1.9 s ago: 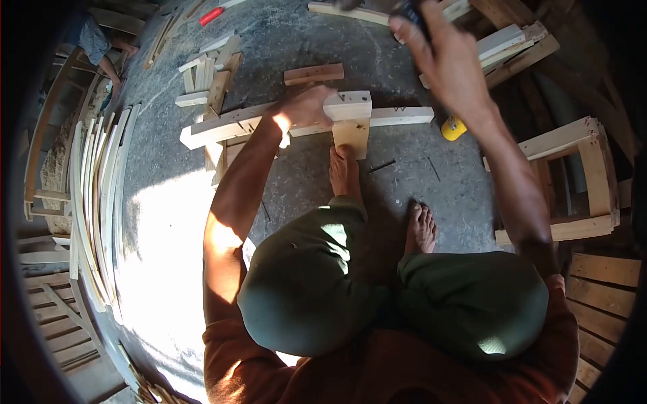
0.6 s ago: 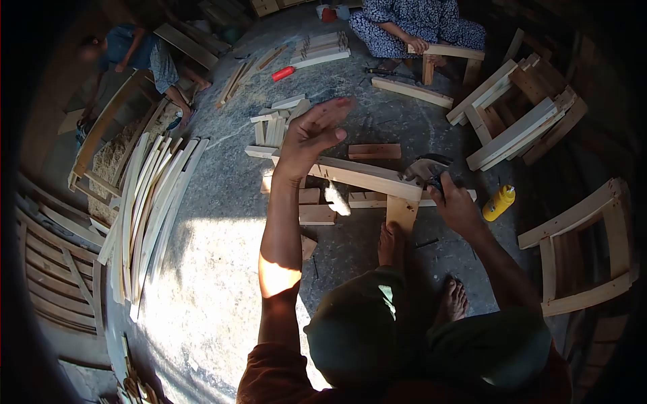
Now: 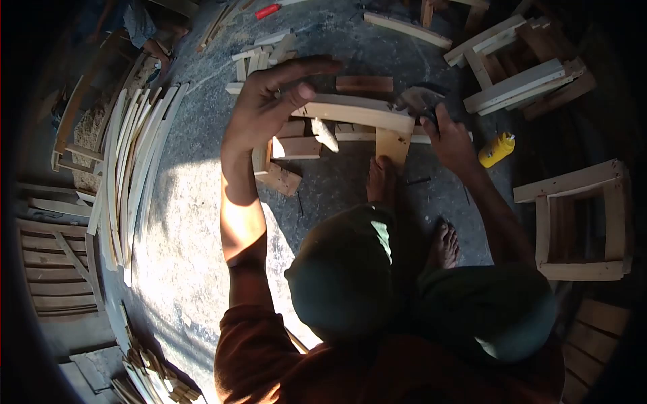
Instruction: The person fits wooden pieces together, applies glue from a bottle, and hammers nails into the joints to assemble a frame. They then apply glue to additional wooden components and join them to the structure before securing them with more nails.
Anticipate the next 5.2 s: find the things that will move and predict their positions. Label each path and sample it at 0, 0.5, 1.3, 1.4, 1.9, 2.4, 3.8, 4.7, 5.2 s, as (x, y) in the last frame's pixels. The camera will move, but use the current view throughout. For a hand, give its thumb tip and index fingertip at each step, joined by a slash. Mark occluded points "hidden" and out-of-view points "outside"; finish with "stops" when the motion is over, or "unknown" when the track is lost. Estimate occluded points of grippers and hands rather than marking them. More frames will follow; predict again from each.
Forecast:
claw hammer with dark handle: (429, 107) (429, 111) (433, 114) (430, 115) (432, 114) (427, 114) (444, 111) (467, 27) (418, 97)
left hand: (314, 86)/(331, 73) (291, 310)/(337, 227) (302, 296)/(353, 228) (314, 309)/(355, 230) (247, 252)/(343, 210) (366, 148)/(366, 95) (369, 128)/(365, 100) (367, 134)/(361, 100) (364, 142)/(359, 112)
right hand: (424, 120)/(436, 115) (422, 122)/(433, 116) (427, 125)/(439, 121) (426, 125)/(438, 122) (427, 126)/(438, 121) (431, 125)/(440, 121) (450, 115)/(463, 111) (444, 43)/(456, 42) (420, 110)/(433, 105)

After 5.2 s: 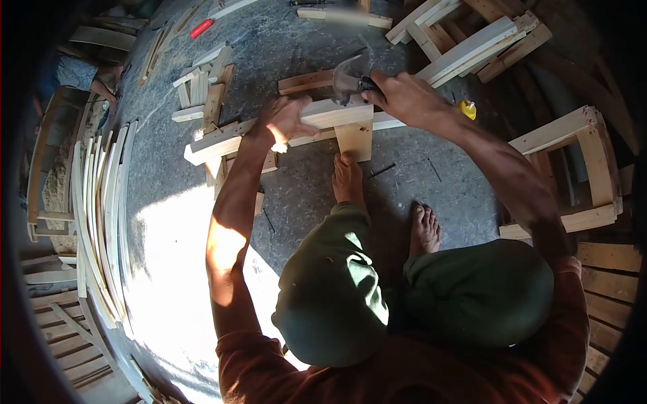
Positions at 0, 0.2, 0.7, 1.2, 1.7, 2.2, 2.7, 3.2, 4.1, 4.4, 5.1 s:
claw hammer with dark handle: (366, 84) (402, 11) (423, 32) (404, 87) (453, 152) (446, 192) stops
L-shaped wooden frame piece: (297, 119) (299, 118) (307, 117) (312, 116) (301, 119) (317, 141) (312, 158) (264, 133) (221, 206) (212, 203) (225, 200)
short reddish wooden block: (306, 82) (306, 82) (306, 82) (306, 82) (306, 82) (306, 82) (306, 82) (306, 82) (303, 81) (308, 87) (343, 91)
left hand: (316, 146)/(305, 115) (319, 135)/(307, 106) (324, 136)/(314, 104) (329, 130)/(320, 98) (320, 135)/(306, 104) (329, 151)/(321, 139) (324, 159)/(316, 159) (270, 111)/(268, 111) (190, 183)/(194, 184) (203, 187)/(212, 180) (187, 190)/(199, 178)
right hand: (368, 101)/(381, 92) (386, 29)/(401, 28) (419, 47)/(431, 45) (412, 75)/(424, 71) (448, 155)/(456, 162) (413, 169)/(419, 154) (381, 161)/(384, 155) (397, 115)/(402, 110) (320, 86)/(316, 69) (321, 93)/(324, 79) (365, 93)/(368, 58)

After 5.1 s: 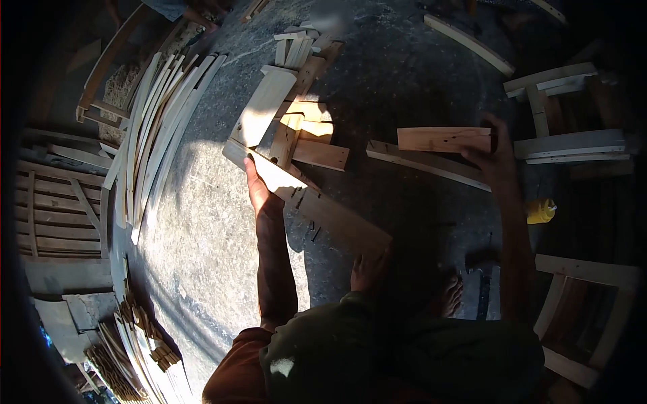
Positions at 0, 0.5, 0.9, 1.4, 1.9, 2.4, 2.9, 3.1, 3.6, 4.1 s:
L-shaped wooden frame piece: (280, 182) (287, 142) (301, 135) (377, 134) (391, 127) (398, 164) (410, 172) stops
short reddish wooden block: (445, 139) (443, 312) (445, 328) (453, 298) (406, 264) (410, 252) (463, 220) (458, 216) (460, 230) (468, 238)
yellow glue bottle: (540, 211) (540, 211) (540, 211) (540, 211) (540, 211) (540, 211) (540, 211) (540, 211) (535, 212) (575, 199)
left hand: (244, 159)/(262, 151) (211, 121)/(259, 105) (179, 88)/(269, 56) (393, 57)/(404, 75) (427, 73)/(428, 89) (439, 176)/(439, 152) (458, 228)/(460, 207) (456, 221)/(459, 197) (458, 247)/(464, 214) (473, 227)/(480, 219)
right hand: (466, 151)/(485, 115) (432, 263)/(437, 204) (428, 293)/(447, 236) (441, 248)/(440, 215) (391, 274)/(395, 236) (404, 266)/(413, 233) (446, 240)/(466, 214) (532, 225)/(517, 224) (543, 213)/(539, 202) (602, 197)/(586, 172)

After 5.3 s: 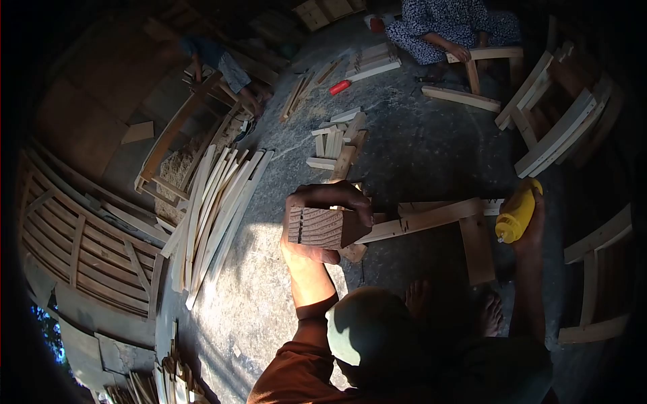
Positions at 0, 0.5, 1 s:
short reddish wooden block: (328, 227) (388, 214) (400, 208)
yellow glue bottle: (518, 211) (526, 222) (536, 218)
left hand: (328, 278)/(364, 199) (377, 229)/(405, 180) (389, 208)/(412, 171)
right hand: (537, 189)/(521, 184) (533, 217)/(522, 211) (537, 216)/(532, 207)

